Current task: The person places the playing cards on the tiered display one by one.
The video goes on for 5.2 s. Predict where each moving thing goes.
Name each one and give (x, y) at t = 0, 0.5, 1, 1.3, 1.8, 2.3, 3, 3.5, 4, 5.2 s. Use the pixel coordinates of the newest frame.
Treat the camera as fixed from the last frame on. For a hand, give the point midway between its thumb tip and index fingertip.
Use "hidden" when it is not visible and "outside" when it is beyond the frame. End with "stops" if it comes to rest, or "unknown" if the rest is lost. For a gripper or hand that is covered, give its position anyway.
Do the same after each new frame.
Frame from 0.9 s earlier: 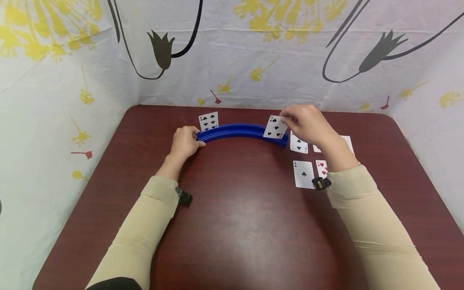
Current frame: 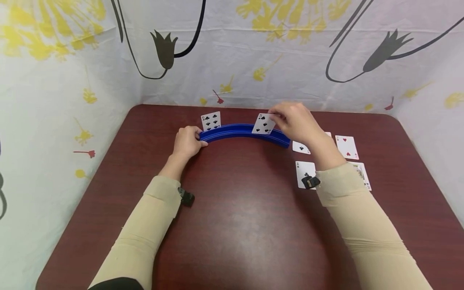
five of spades playing card: (264, 124) (252, 124) (245, 125) (240, 125) (233, 127) (226, 128) (220, 129) (217, 129) stops
right hand: (273, 115) (260, 115) (252, 115) (248, 116) (240, 118) (232, 120) (225, 122) (221, 124) (219, 124) (231, 125)

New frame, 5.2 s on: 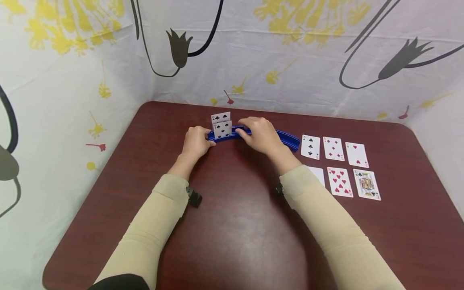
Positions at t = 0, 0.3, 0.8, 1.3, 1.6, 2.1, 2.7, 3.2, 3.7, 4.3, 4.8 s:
right hand: (241, 126) (248, 127) (261, 125) (273, 125) (280, 125) (291, 125) (299, 127) (307, 129) (315, 128) (326, 130) (337, 133)

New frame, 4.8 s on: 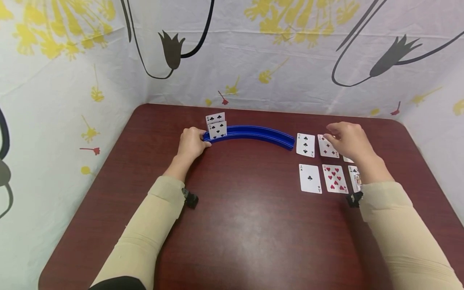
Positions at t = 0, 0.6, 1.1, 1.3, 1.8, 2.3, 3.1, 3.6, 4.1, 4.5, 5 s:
two of hearts playing card: (348, 158) (348, 158) (348, 158) (348, 158) (348, 158) (354, 151) (351, 149) (352, 150) (357, 151) (360, 148) (360, 140)
right hand: (331, 131) (338, 137) (348, 140) (353, 141) (353, 145) (351, 147) (353, 147) (354, 146) (365, 143) (372, 137) (373, 130)

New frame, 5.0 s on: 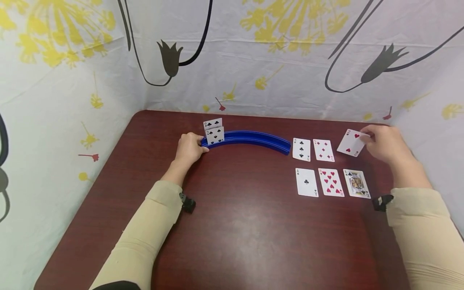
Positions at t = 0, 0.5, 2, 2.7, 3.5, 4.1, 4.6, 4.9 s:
two of hearts playing card: (352, 143) (350, 138) (327, 133) (315, 132) (304, 129) (295, 126) (289, 125) (284, 124)
right hand: (366, 134) (365, 130) (341, 125) (328, 124) (317, 121) (308, 119) (301, 117) (296, 116)

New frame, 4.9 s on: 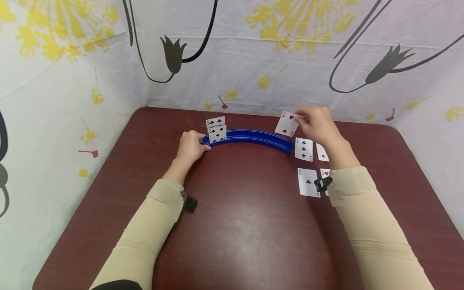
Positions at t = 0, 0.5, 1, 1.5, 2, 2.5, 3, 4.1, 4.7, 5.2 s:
two of hearts playing card: (287, 124) (280, 123) (273, 122) (266, 122) (258, 122) (250, 121) (244, 122) stops
right hand: (300, 116) (292, 115) (284, 114) (275, 114) (267, 113) (257, 112) (252, 113) (256, 117) (273, 119) (286, 125)

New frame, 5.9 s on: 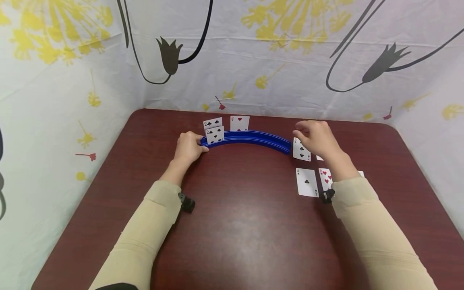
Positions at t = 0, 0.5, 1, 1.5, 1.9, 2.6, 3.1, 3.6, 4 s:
right hand: (299, 129) (307, 134) (319, 140) (328, 145) (335, 150) (345, 161) (353, 174) (359, 180) (358, 180)

